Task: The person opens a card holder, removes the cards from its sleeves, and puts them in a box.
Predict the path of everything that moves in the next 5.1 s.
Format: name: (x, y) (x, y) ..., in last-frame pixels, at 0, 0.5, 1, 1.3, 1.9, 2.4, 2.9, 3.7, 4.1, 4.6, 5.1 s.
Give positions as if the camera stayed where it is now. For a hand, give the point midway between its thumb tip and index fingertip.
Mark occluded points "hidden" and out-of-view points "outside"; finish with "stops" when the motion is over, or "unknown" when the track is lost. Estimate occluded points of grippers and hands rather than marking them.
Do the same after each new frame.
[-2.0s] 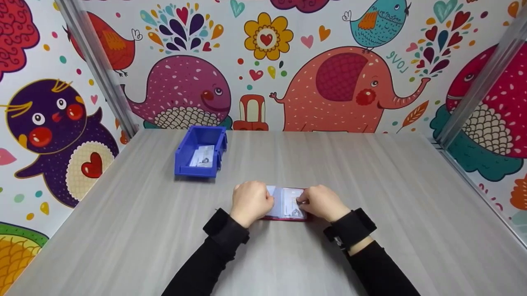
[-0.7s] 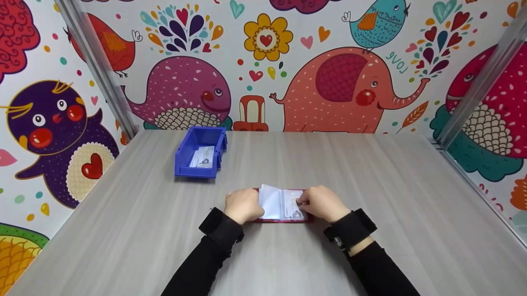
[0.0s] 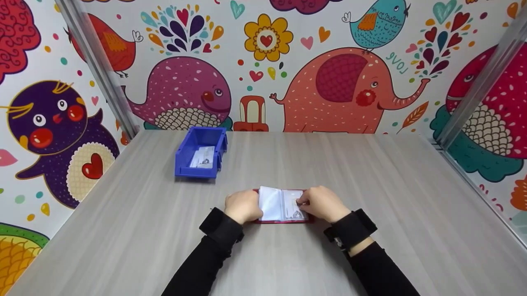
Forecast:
left hand: (255, 215) (256, 214) (256, 214) (257, 214) (256, 213) (261, 210) (273, 208) (277, 213) (282, 212) stops

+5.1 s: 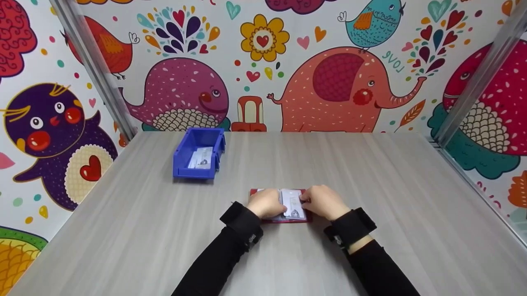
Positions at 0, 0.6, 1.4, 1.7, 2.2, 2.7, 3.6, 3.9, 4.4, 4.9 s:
white ID card: (291, 204) (288, 204) (269, 195) (259, 186) (238, 168) (214, 150) (191, 151) (200, 154) stops
left hand: (282, 212) (277, 212) (253, 204) (244, 197) (225, 183) (207, 169) (188, 168) (192, 167) (196, 167) (201, 169)

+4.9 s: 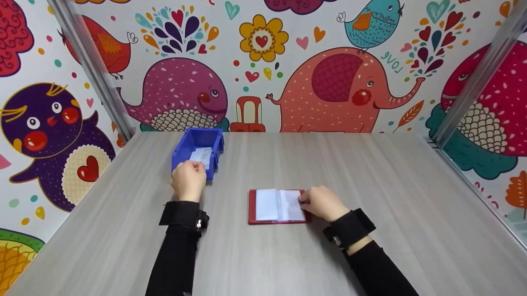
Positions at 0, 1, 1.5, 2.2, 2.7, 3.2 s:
left hand: (200, 169) (251, 200) (255, 210) stops
right hand: (302, 210) (303, 209) (305, 209) (303, 207) (301, 210) (292, 214)

